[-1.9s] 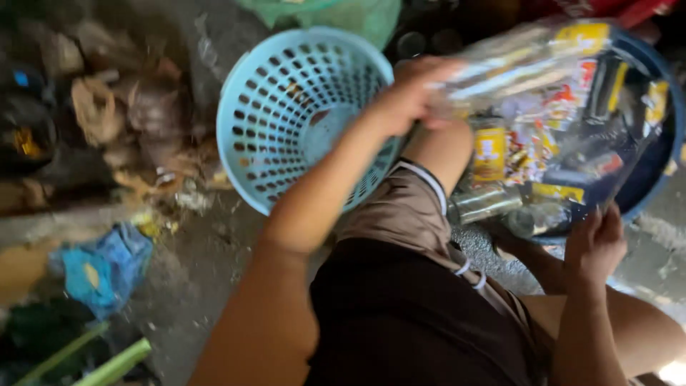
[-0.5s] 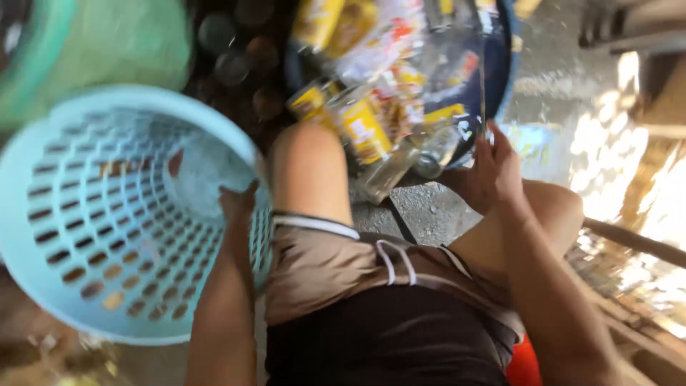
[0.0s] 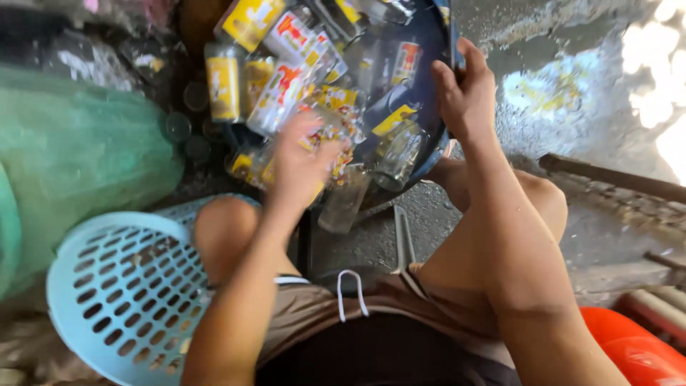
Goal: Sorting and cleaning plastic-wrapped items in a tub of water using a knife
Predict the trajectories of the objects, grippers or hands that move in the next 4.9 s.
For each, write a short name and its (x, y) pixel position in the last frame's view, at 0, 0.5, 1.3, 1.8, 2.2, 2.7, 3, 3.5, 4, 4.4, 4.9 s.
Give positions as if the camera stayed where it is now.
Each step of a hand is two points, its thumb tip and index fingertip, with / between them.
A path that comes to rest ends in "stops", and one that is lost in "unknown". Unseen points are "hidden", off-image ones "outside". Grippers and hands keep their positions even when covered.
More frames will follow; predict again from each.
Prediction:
large knife with dark handle: (454, 38) (510, 10) (506, 13) (505, 21) (506, 30) (515, 40) (482, 51) (291, 199) (314, 154) (302, 169) (295, 148)
glass jar with yellow label: (393, 122) (405, 116) (407, 73) (408, 69) (411, 73) (416, 77) stops
clear glass jar: (398, 157) (398, 157) (398, 157) (398, 157) (398, 157) (408, 154) (358, 153) (282, 166) (292, 159) (287, 151) (278, 162)
left hand: (327, 145)/(311, 121) (411, 124)/(394, 73) (417, 100)/(378, 61) (431, 94)/(400, 88) (415, 111)/(381, 84) (416, 166)/(393, 156) (337, 155)/(340, 150) (253, 177)/(274, 182) (271, 177)/(266, 150) (272, 174)/(268, 156) (251, 179)/(273, 168)
right hand: (440, 62)/(452, 46) (488, 36)/(497, 13) (485, 35)/(493, 14) (484, 39)/(493, 17) (493, 28)/(493, 15) (495, 35)/(497, 32) (462, 68)/(463, 86) (334, 229)/(328, 202) (331, 203)/(326, 187) (317, 211)/(310, 186) (328, 204)/(319, 182)

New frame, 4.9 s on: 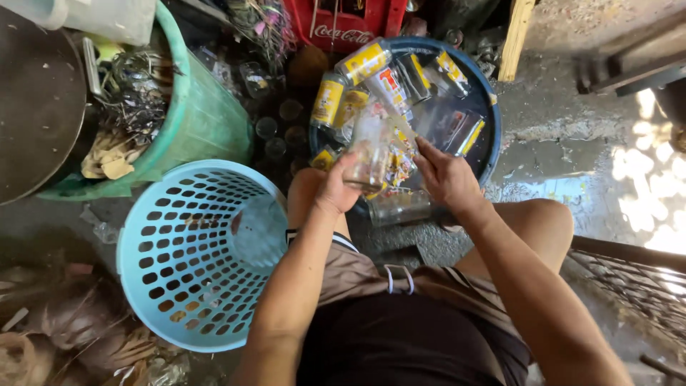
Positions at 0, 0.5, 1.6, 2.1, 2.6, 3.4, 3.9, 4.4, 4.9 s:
large knife with dark handle: (403, 131) (404, 142) (391, 134) (384, 158) (378, 155) (361, 164) (376, 158) (383, 133) (383, 138)
left hand: (353, 153)/(365, 153) (360, 167)/(367, 153) (348, 152)/(364, 148) (350, 149)/(368, 146) (337, 140)/(368, 146) (352, 149)/(372, 146) (346, 147)/(367, 149) (345, 148)/(363, 148) (346, 137)/(365, 145)
right hand: (413, 177)/(410, 161) (405, 173)/(401, 152) (403, 175)/(406, 164) (399, 181)/(393, 162) (401, 191)/(396, 171) (392, 186)/(387, 166) (394, 197)/(397, 189) (404, 184)/(408, 184) (396, 191)/(402, 191)

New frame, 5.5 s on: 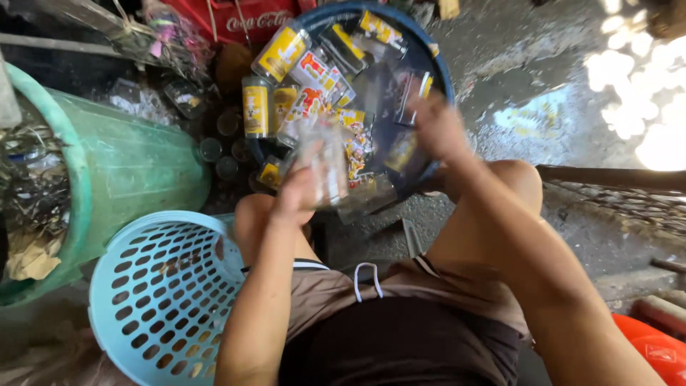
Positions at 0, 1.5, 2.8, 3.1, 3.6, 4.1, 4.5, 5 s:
large knife with dark handle: (407, 91) (482, 7) (424, 62) (414, 117) (399, 144) (362, 109) (313, 181) (343, 123)
clear glass jar: (324, 166) (389, 82) hidden hidden hidden hidden (378, 103) (378, 103)
glass jar with yellow and white label: (381, 34) (381, 34) (392, 110) (393, 141) (376, 130) (312, 130) (312, 150) (319, 152)
left hand: (319, 162)/(326, 140) (407, 79)/(364, 77) (392, 95)/(379, 92) (405, 125)/(396, 121) (385, 148)/(357, 122) (318, 173)/(279, 146) (314, 189)/(282, 163) (311, 189)/(285, 164)
right hand: (415, 110)/(410, 107) (483, 24)/(470, 13) (403, 122)/(419, 84) (396, 160)/(410, 152) (381, 150)/(385, 159) (363, 147)/(359, 154) (339, 199)/(345, 192) (373, 159)/(370, 178)

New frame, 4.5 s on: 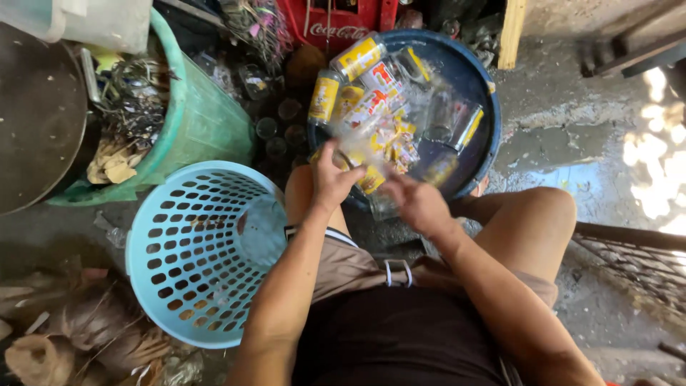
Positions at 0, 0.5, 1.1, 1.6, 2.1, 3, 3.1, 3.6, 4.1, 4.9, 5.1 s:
large knife with dark handle: (370, 159) (408, 117) (399, 145) (368, 129) (322, 146) (377, 131) (334, 158) (372, 144) (344, 152) (317, 167) (316, 176)
glass jar with yellow and white label: (367, 139) (374, 142) (373, 151) (347, 154) (325, 169) (329, 162) (330, 167) (330, 165) (325, 158) (332, 165) (332, 154)
left hand: (367, 168)/(345, 138) (367, 165)/(347, 140) (369, 175)/(347, 138) (343, 185)/(318, 146) (321, 190)/(298, 162) (319, 196)/(291, 161) (322, 197)/(293, 158) (323, 191)/(294, 155) (322, 184)/(295, 157) (326, 187)/(300, 152) (322, 178)/(298, 150)
right hand: (390, 178)/(394, 177) (426, 153)/(418, 172) (392, 181)/(389, 178) (376, 170)/(373, 159) (347, 189)/(358, 193) (382, 165)/(384, 162) (364, 189)/(369, 190) (366, 169)/(370, 164) (352, 186)/(357, 185) (341, 192)/(337, 174) (351, 200)/(351, 195)

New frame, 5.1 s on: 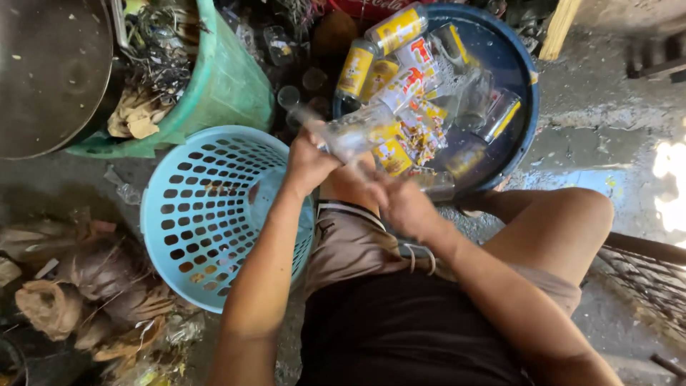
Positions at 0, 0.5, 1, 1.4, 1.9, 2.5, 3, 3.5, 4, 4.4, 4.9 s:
large knife with dark handle: (343, 153) (394, 119) (368, 149) (423, 155) (421, 155) (422, 136) (426, 128) (587, 52) (622, 25) (621, 27) (606, 28)
clear glass jar: (474, 98) (474, 98) (474, 98) (474, 98) (474, 98) (474, 98) (474, 98) (474, 98) (479, 83) (479, 89) (491, 74)
glass jar with yellow and white label: (357, 132) (349, 133) (342, 114) (273, 130) stops
left hand: (351, 156)/(327, 123) (338, 162)/(313, 112) (345, 148)/(352, 131) (353, 150)/(348, 133) (345, 154)/(337, 138) (331, 144)/(322, 129) (324, 139)/(320, 127) (362, 123)/(359, 104) (486, 105)/(475, 101) (496, 114)/(459, 93) (477, 76)/(485, 84)
right hand: (377, 182)/(377, 177) (411, 143)/(407, 180) (377, 174)/(375, 186) (441, 180)/(438, 214) (432, 173)/(438, 207) (431, 156)/(433, 182) (436, 146)/(430, 178) (581, 74)/(573, 93) (593, 38)/(591, 57) (598, 32)/(595, 51) (598, 37)/(579, 63)

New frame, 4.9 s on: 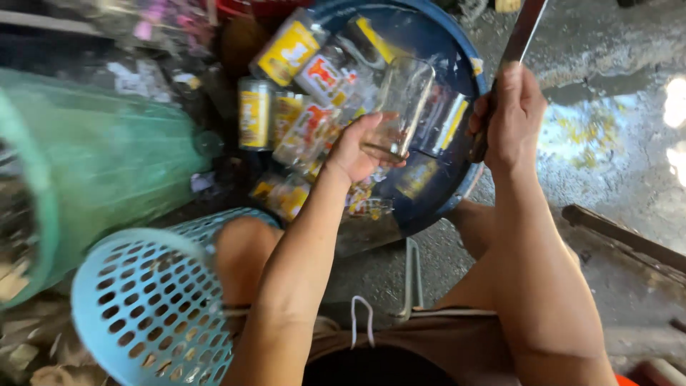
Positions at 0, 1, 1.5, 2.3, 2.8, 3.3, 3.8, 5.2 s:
large knife with dark handle: (517, 48) (269, 265) (285, 271) (308, 228) (292, 236) (286, 253) (266, 256) hidden
clear glass jar: (398, 107) (277, 185) (295, 198) (293, 224) (295, 209) (284, 221) (290, 229) hidden
left hand: (379, 117)/(396, 117) (251, 206)/(274, 193) (267, 206)/(288, 200) (260, 218)/(284, 208) (259, 206)/(291, 188) (252, 209)/(284, 206) (264, 238)/(291, 209) (228, 162)/(237, 158)
right hand: (507, 67)/(492, 97) (321, 298)/(322, 284) (346, 294)/(339, 268) (343, 288)/(330, 257) (331, 289)/(312, 259) (320, 294)/(307, 265) (324, 286)/(310, 247) unknown

